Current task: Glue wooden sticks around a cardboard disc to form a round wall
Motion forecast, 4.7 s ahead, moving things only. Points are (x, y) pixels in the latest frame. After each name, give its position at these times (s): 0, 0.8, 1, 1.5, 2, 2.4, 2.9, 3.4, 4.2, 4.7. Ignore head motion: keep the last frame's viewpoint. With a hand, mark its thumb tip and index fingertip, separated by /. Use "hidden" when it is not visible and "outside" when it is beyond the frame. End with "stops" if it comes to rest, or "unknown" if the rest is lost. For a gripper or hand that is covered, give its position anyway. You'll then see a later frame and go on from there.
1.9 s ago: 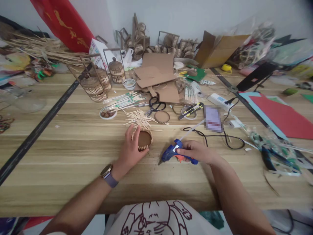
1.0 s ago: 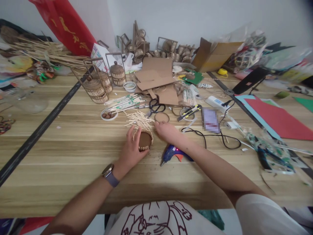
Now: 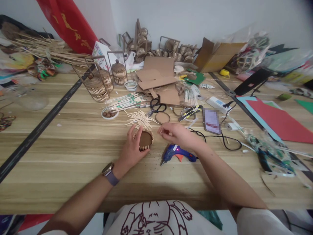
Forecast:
blue hot glue gun: (173, 151) (173, 151) (173, 151) (173, 151) (173, 151) (173, 149) (175, 143) (173, 143) (174, 146) (173, 148)
short wooden stick: (159, 133) (150, 137) (150, 137) (150, 136) hidden hidden hidden hidden hidden hidden
left hand: (147, 148)/(142, 125) (147, 147)/(142, 126) (147, 147)/(142, 125) (147, 147)/(142, 125) (145, 147)/(141, 125) (147, 147)/(140, 125) (146, 146)/(140, 125) (147, 149)/(150, 136) (146, 148)/(147, 145) (146, 147)/(148, 147)
right hand: (162, 134)/(159, 135) (150, 145)/(149, 147) (149, 145)/(149, 146) (149, 145)/(149, 145) (164, 141)/(164, 140) (181, 155)/(182, 152) (180, 150)/(182, 146) (169, 152)/(167, 149) (171, 156)/(169, 153) (169, 156)/(167, 154)

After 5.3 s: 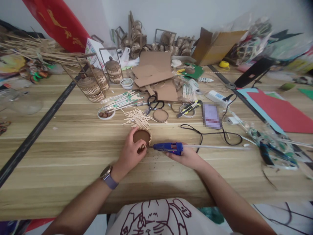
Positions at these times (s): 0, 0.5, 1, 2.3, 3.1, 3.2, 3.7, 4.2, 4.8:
blue hot glue gun: (170, 148) (168, 149) (168, 149) (167, 149) (167, 150) (167, 150) (167, 150) (176, 145) (167, 155)
right hand: (166, 153)/(164, 152) (165, 153)/(166, 153) (165, 153)/(165, 152) (164, 153)/(164, 151) (164, 153)/(165, 152) (164, 153)/(165, 152) (163, 153)/(165, 151) (172, 152)/(173, 152) (168, 128)/(168, 130)

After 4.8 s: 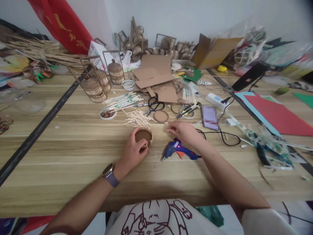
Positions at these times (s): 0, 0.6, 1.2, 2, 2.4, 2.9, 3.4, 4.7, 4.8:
short wooden stick: hidden (147, 115) (151, 139) (149, 142) hidden hidden hidden hidden hidden
left hand: (144, 146)/(146, 146) (144, 146)/(146, 145) (145, 146)/(148, 144) (146, 146)/(146, 141) (147, 146)/(145, 133) stops
right hand: (169, 129)/(168, 131) (150, 118)/(148, 118) (154, 142)/(153, 145) (149, 143)/(148, 147) (149, 143)/(148, 146) (150, 144)/(147, 144) (181, 145)/(182, 148) (171, 151)/(169, 148) (170, 152)/(168, 149)

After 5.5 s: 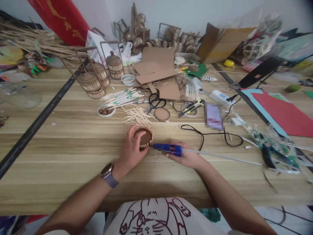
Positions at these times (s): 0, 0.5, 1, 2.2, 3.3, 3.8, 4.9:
blue hot glue gun: (169, 149) (169, 149) (169, 149) (178, 150) (170, 161) stops
short wooden stick: hidden hidden hidden hidden (145, 112) (151, 121) (151, 141)
right hand: (165, 155)/(164, 151) (165, 155)/(165, 153) (164, 154)/(167, 154) (179, 156)/(181, 159) (148, 114)/(146, 114) (151, 121)/(149, 122) (151, 143)/(150, 145)

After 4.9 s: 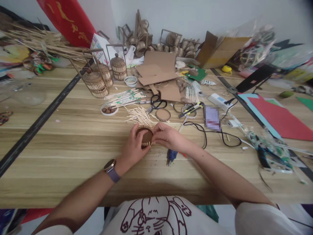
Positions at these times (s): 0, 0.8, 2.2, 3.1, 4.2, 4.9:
right hand: (153, 141)/(152, 144) (151, 143)/(151, 144) (157, 140)/(156, 141) (160, 145)/(156, 141) (159, 137)/(152, 142) (143, 138)/(135, 140)

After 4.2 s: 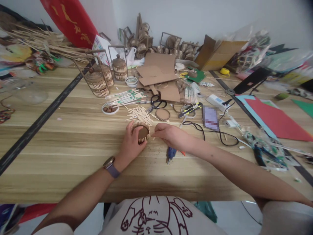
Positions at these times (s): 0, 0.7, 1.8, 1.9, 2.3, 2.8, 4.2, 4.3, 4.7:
short wooden stick: (154, 136) hidden hidden hidden hidden (148, 135) stops
right hand: (159, 135)/(152, 140) (144, 136)/(135, 138) (152, 153)/(153, 155) (153, 152)/(154, 154) (151, 156)/(152, 158) (150, 136)/(149, 138) (146, 138)/(147, 137) stops

